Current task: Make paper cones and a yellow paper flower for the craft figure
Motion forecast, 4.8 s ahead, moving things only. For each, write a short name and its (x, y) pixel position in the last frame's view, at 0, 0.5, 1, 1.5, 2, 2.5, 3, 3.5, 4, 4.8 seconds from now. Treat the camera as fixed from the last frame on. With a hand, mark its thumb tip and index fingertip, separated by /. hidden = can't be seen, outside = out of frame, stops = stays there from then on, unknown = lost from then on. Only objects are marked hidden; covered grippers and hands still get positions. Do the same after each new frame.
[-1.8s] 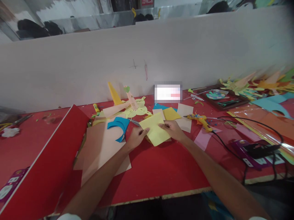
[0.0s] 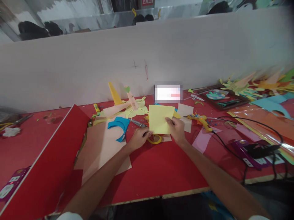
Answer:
folded pale yellow paper: (161, 119) (154, 127) (153, 124) (143, 109) (132, 94) (142, 79) (137, 75) (137, 78) (154, 91) (157, 94)
scissors with yellow and red handles: (150, 133) (150, 133) (150, 133) (150, 133) (148, 128) (157, 127) (163, 126) (159, 131) (162, 128) (167, 125)
left hand: (153, 131)/(149, 137) (146, 125)/(142, 134) (141, 122)/(140, 131) (136, 119)/(138, 129) (128, 112)/(128, 116) (137, 95)/(136, 98) (145, 101)/(142, 104) (147, 101)/(144, 113) (157, 110)/(157, 119) (160, 112)/(161, 122)
right hand: (166, 117)/(173, 127) (157, 125)/(162, 130) (162, 122)/(164, 124) (158, 125)/(158, 126) (155, 132)/(153, 126) (147, 139)/(154, 136) (163, 129)/(152, 134) (159, 134)/(150, 136) unknown

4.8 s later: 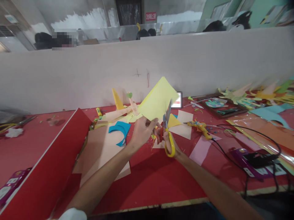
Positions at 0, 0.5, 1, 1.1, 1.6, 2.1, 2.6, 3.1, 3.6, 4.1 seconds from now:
folded pale yellow paper: (158, 101) (158, 100) (162, 99) (161, 99) (161, 100) (159, 104) (150, 104) (147, 104) (146, 107) (145, 110)
left hand: (161, 117)/(161, 128) (160, 116)/(157, 128) (156, 117)/(151, 126) (155, 117)/(150, 124) (150, 116)/(145, 121) (146, 113)/(140, 119) (141, 108)/(135, 115) (138, 105)/(136, 110) (136, 105)/(134, 110) (137, 103)/(132, 110)
right hand: (165, 131)/(157, 136) (165, 131)/(160, 140) (167, 132)/(160, 139) (165, 131)/(161, 139) (166, 130)/(161, 136) (165, 130)/(160, 136) (160, 129)/(160, 134) (159, 131)/(162, 136) (158, 131)/(162, 137) (159, 133)/(162, 139)

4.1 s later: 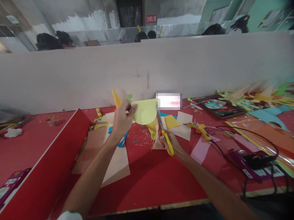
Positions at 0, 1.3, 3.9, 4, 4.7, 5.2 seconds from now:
folded pale yellow paper: (145, 111) (140, 116) (149, 107) stops
left hand: (138, 104)/(133, 111) (135, 105)/(132, 113) (153, 113)/(153, 118) (153, 114)/(151, 118) (151, 114)/(150, 120) (149, 112)/(146, 118)

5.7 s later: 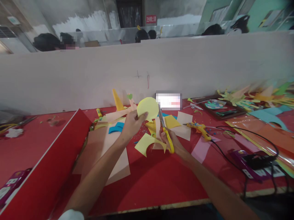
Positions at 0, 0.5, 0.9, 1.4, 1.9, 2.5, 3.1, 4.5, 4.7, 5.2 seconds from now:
folded pale yellow paper: (147, 108) (146, 108) (147, 110) (144, 108) (145, 110) (142, 110) (142, 113) (139, 117) (138, 117) (136, 118)
scissors with yellow and red handles: (164, 128) (164, 128) (164, 128) (164, 128) (164, 128) (163, 128) (162, 129) (160, 131) stops
left hand: (149, 113)/(142, 120) (146, 111)/(143, 114) (147, 112)/(143, 118) (144, 110)/(141, 113) (145, 110)/(140, 114) (142, 107)/(138, 108) (143, 108)/(139, 108) (139, 111)/(136, 113) (139, 111)/(136, 113) (137, 113)/(133, 115)
right hand: (158, 130)/(162, 136) (156, 133)/(165, 140) (157, 132)/(161, 135) (156, 133)/(163, 139) (156, 133)/(163, 138) (156, 135)/(162, 138) (156, 135)/(161, 138) (155, 138)/(160, 140) stops

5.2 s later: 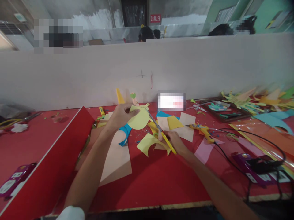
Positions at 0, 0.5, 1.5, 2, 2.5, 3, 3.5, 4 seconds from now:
folded pale yellow paper: (139, 117) (142, 109) (150, 106) (149, 106) (136, 99) (142, 100) (159, 116) (167, 123)
scissors with yellow and red handles: (162, 132) (168, 128) (169, 129) (169, 129) (168, 129) (164, 129) (152, 146) (155, 148)
left hand: (141, 112)/(136, 114) (143, 106)/(134, 108) (156, 112)/(152, 112) (155, 112)/(152, 111) (145, 105)/(143, 103) (140, 109)/(135, 111) (145, 121)/(150, 121) (158, 132)/(166, 120)
right hand: (158, 138)/(161, 140) (162, 132)/(166, 138) unknown

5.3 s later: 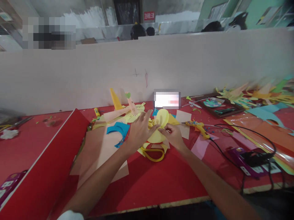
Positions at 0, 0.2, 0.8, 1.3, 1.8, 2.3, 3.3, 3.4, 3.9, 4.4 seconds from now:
folded pale yellow paper: (160, 124) (160, 122) (159, 121) (158, 121) (163, 128) (163, 127) (157, 121) (157, 121) (155, 124) (145, 111)
scissors with yellow and red handles: (149, 152) (149, 152) (149, 152) (149, 152) (149, 152) (149, 152) (149, 152) (149, 152) (149, 152) (144, 148)
left hand: (158, 124)/(153, 111) (161, 127)/(157, 116) (145, 118)/(140, 110) (151, 123)/(153, 115) (158, 126)/(154, 111) (147, 122)/(154, 124) (157, 127)/(154, 125) (155, 127)/(153, 125) (153, 129)/(153, 122) (147, 116)/(142, 109)
right hand: (159, 128)/(164, 133) (159, 130)/(166, 135) (169, 120)/(170, 126) (169, 120)/(172, 127) (163, 125)/(161, 125) (162, 127)/(164, 121) (161, 126)/(161, 127) (162, 125)/(162, 126) (163, 125)/(161, 125) (149, 151)/(147, 141)

